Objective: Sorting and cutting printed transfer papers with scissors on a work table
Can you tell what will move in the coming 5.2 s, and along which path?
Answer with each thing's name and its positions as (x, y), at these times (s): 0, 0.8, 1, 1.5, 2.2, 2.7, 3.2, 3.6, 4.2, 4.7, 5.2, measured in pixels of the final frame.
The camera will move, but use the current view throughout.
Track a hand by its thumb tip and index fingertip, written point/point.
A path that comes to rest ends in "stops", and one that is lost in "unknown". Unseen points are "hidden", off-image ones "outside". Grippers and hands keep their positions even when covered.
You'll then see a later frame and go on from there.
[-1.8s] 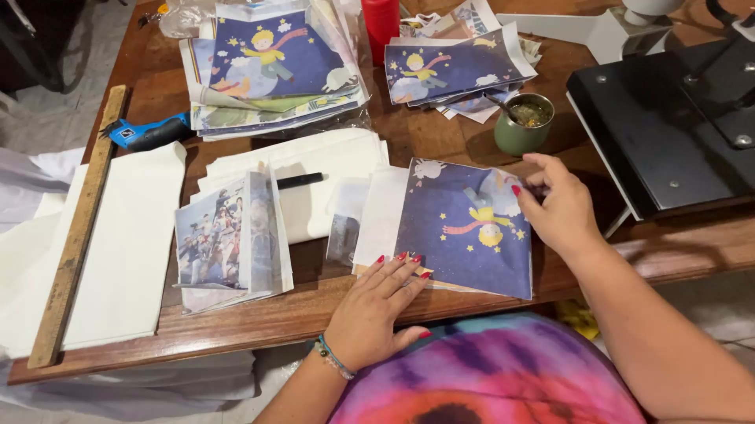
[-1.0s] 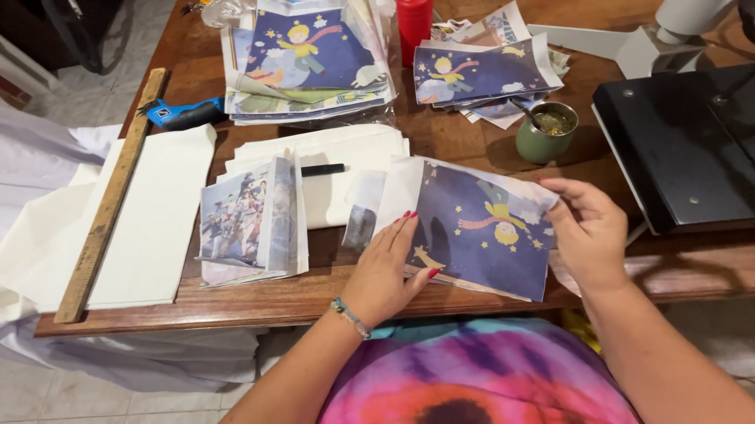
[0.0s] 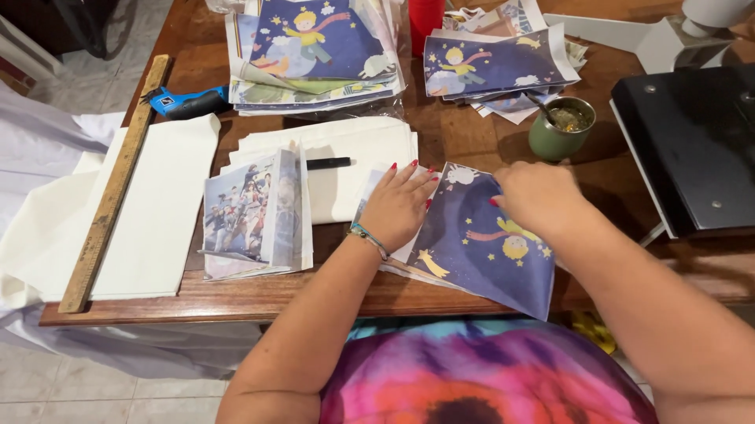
Little Prince transfer sheet with mermaid cats: (486, 240) (484, 245) (484, 244) (484, 240) (505, 222) (541, 190) (591, 141) (546, 162) (435, 205) (430, 209) (429, 235)
left hand: (425, 202)/(437, 183) (424, 201)/(438, 179) (423, 202)/(438, 179) (423, 195)/(414, 149) (422, 201)/(423, 168) (417, 207)/(409, 163) (396, 187)/(381, 161) (396, 185)/(392, 190) (351, 110)/(342, 123) (413, 102)/(407, 104) (381, 216)/(382, 195)
right hand: (499, 202)/(505, 184) (467, 175)/(464, 171) (465, 174)/(462, 168) (467, 169)/(459, 163) (500, 157)/(494, 147) (563, 103)/(571, 92) outside (684, 43)/(708, 33) (536, 257)/(529, 248) (508, 293)/(507, 303) (554, 235)/(562, 207)

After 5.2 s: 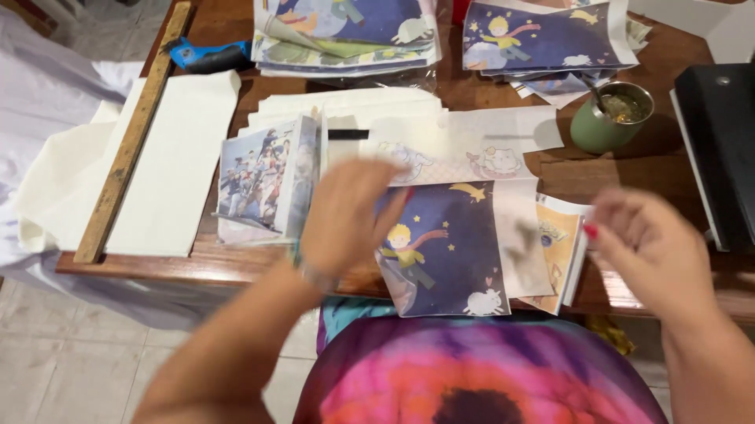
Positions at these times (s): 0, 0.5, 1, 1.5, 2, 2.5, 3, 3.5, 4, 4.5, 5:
Little Prince transfer sheet with mermaid cats: (454, 218) (445, 219) stops
green mate cup with metal straw: (611, 118) (615, 119) (615, 119) (562, 295) outside outside outside outside outside outside outside
left hand: (405, 193)/(408, 170) (368, 258)/(372, 252) (393, 280)/(394, 243) (374, 284)/(374, 273) (377, 300)/(363, 244) (378, 304)/(363, 245) (379, 300)/(366, 245) (380, 300)/(366, 246) (380, 302)/(366, 248) (378, 321)/(367, 250) (380, 322)/(369, 250)
right hand: (588, 230)/(601, 201) (581, 126)/(669, 94) (579, 130)/(649, 88) (565, 327)/(591, 220) outside/(524, 375) outside/(489, 401) outside/(514, 406) outside/(514, 398) outside/(526, 375) outside/(525, 365) outside/(524, 367)

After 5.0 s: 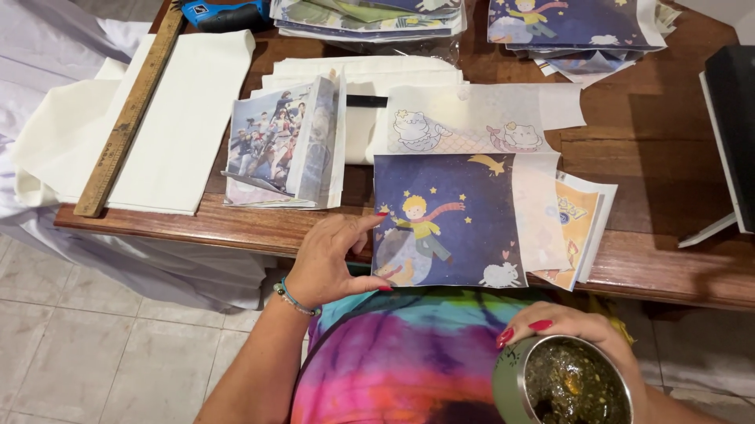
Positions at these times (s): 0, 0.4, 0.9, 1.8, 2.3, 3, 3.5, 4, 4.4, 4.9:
green mate cup with metal straw: (562, 382) (568, 384) (574, 391) (571, 394) (573, 399) (573, 401) (573, 402) (572, 396) (573, 384) (646, 229)
right hand: (614, 418)/(548, 330) (625, 417)/(551, 334) outside/(558, 341) outside/(551, 347) outside/(551, 354) outside/(550, 358) outside/(552, 364) outside/(551, 352) outside/(558, 331) (621, 260)/(688, 197)

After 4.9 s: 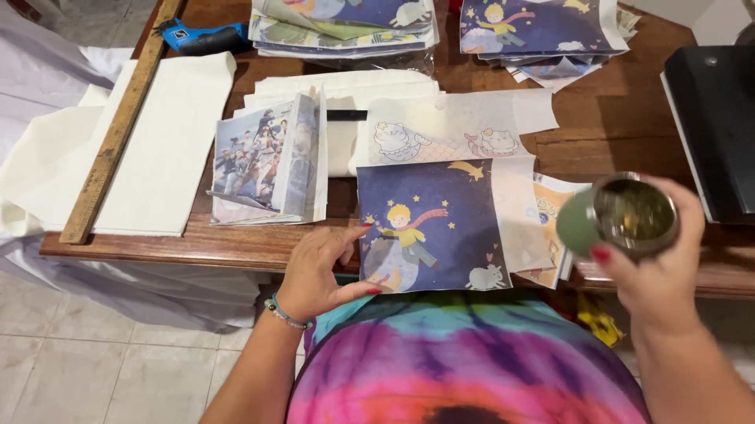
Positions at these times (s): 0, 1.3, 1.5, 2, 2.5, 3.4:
Little Prince transfer sheet with mermaid cats: (441, 197) (423, 194) (423, 194) (423, 194) (443, 196) (427, 199)
green mate cup with metal straw: (618, 220) (598, 124) stops
right hand: (597, 251)/(654, 187) (577, 201)/(622, 163) (596, 206)/(619, 194) (598, 222)/(598, 243) (670, 213)/(671, 246) outside

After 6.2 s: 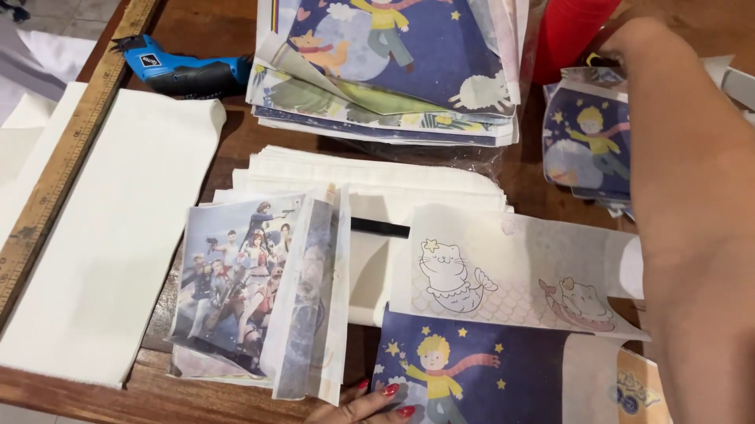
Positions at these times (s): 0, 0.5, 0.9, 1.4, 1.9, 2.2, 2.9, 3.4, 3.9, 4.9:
Little Prince transfer sheet with mermaid cats: (495, 339) (491, 343) (486, 375) (484, 384) outside outside (430, 408) (450, 413) (442, 416) outside
gold-handled scissors: (604, 59) (598, 171) (589, 315) outside outside outside outside outside outside outside
left hand: (391, 403)/(400, 393) outside/(401, 398) outside outside outside outside outside outside outside outside
right hand: (615, 54)/(621, 62) outside/(701, 1) unknown

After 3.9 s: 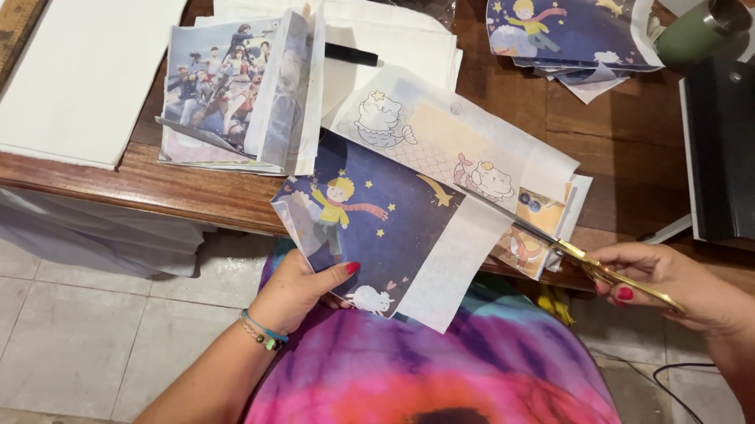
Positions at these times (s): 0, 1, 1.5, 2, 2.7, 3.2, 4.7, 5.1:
Little Prince transfer sheet with mermaid cats: (401, 206) (413, 232) (440, 222) (433, 221) (433, 231) (440, 223) (499, 198) (498, 197)
gold-handled scissors: (569, 251) (581, 249) (599, 245) (590, 239) (574, 240) (594, 247) (603, 209) (600, 219)
left hand: (355, 267)/(350, 263) (407, 206)/(420, 176) (451, 177)/(448, 179) (451, 175)/(450, 179) (450, 186)/(453, 189) (415, 162)/(431, 156) (465, 109)/(464, 113) (460, 107)/(467, 107)
right hand: (613, 297)/(590, 260) (629, 294)/(604, 260) (663, 296)/(607, 264) (653, 284)/(609, 264) (622, 282)/(583, 252) (650, 288)/(600, 260) (648, 262)/(588, 237) (656, 267)/(592, 256)

